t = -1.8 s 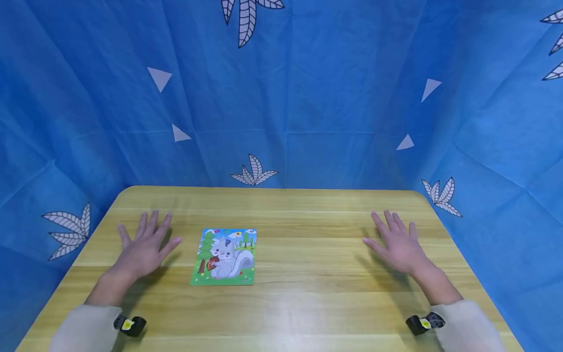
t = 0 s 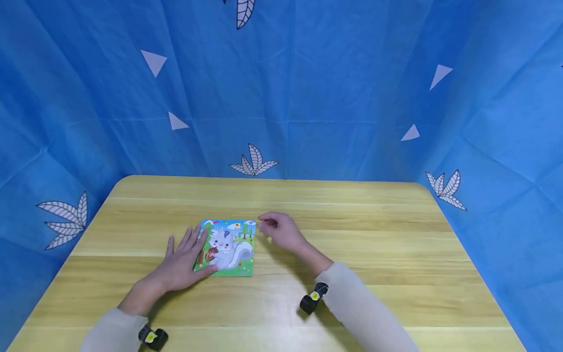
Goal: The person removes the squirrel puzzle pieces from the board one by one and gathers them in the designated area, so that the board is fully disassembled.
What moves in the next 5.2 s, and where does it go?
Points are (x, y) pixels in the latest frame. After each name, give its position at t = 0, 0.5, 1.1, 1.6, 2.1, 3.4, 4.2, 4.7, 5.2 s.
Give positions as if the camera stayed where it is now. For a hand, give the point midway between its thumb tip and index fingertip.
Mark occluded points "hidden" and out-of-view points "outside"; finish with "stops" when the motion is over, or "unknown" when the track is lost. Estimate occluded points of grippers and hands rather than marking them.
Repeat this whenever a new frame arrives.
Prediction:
right hand: (260, 223) (250, 227) (249, 227) (249, 227) (250, 227) (248, 227) (249, 226) (248, 225) (250, 221)

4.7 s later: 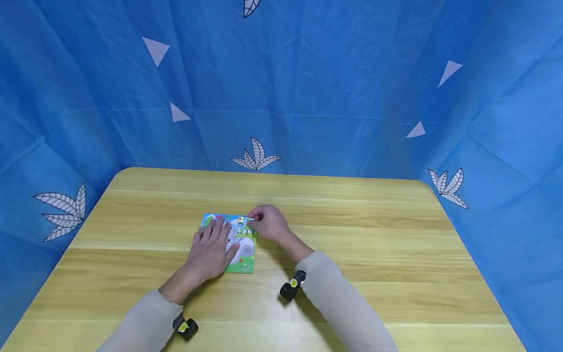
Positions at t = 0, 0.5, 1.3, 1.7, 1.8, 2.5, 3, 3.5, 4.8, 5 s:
puzzle corner piece with small trees: (245, 226) (248, 224) (261, 223) (285, 219) (292, 218) (339, 216) (366, 219) (384, 220) (379, 222) (378, 221)
right hand: (250, 221) (252, 217) (266, 215) (290, 212) (297, 211) (341, 208) (367, 211) (384, 210) (381, 212) (379, 213)

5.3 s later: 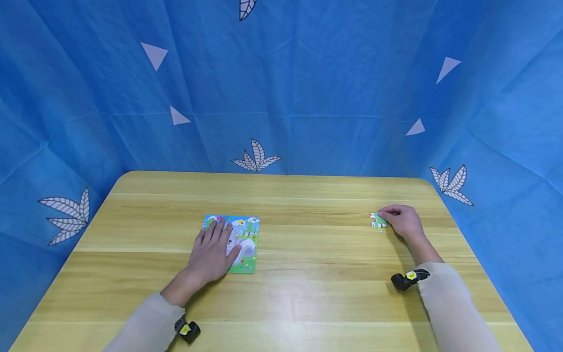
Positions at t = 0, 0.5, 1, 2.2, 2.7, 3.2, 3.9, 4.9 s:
right hand: (380, 211) (380, 211) (371, 204) (276, 216) (248, 225) (242, 228) (242, 227) (242, 223)

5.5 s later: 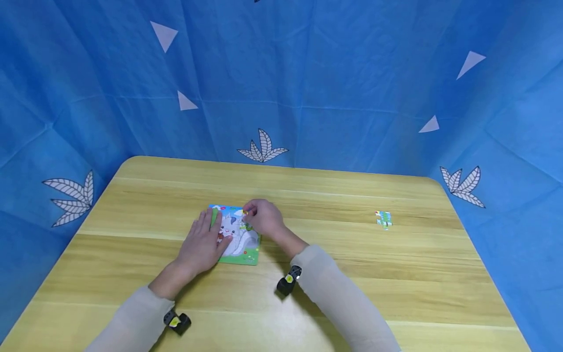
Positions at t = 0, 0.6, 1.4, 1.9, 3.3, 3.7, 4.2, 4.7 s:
puzzle edge piece with sky and squirrel ear: (235, 215) (234, 214) (235, 212) (259, 208) (361, 211) (362, 214) (362, 216) hidden
right hand: (246, 215) (244, 213) (247, 208) (269, 204) (368, 207) (369, 210) (369, 211) (338, 201)

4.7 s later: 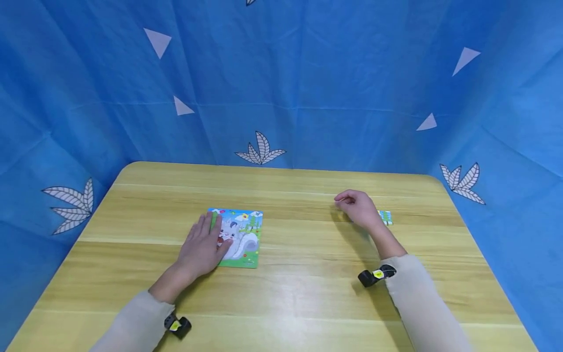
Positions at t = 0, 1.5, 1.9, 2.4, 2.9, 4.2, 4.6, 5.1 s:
left hand: (227, 227) (223, 240) stops
right hand: (337, 201) (239, 217) (230, 216) (230, 215) (231, 216) (229, 224) stops

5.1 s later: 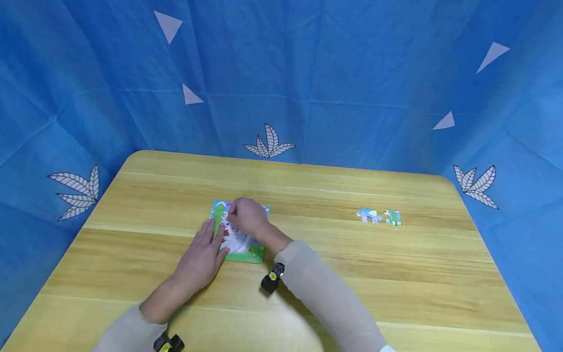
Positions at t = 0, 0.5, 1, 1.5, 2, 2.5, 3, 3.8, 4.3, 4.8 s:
puzzle corner piece with large green treetop: (221, 210) (221, 210) (221, 210) (221, 210) (221, 210) (221, 209) (221, 210) (246, 202) (284, 200) (311, 205)
right hand: (232, 216) (233, 215) (234, 216) (233, 215) (233, 215) (231, 212) (229, 204) (254, 195) (291, 194) (319, 197)

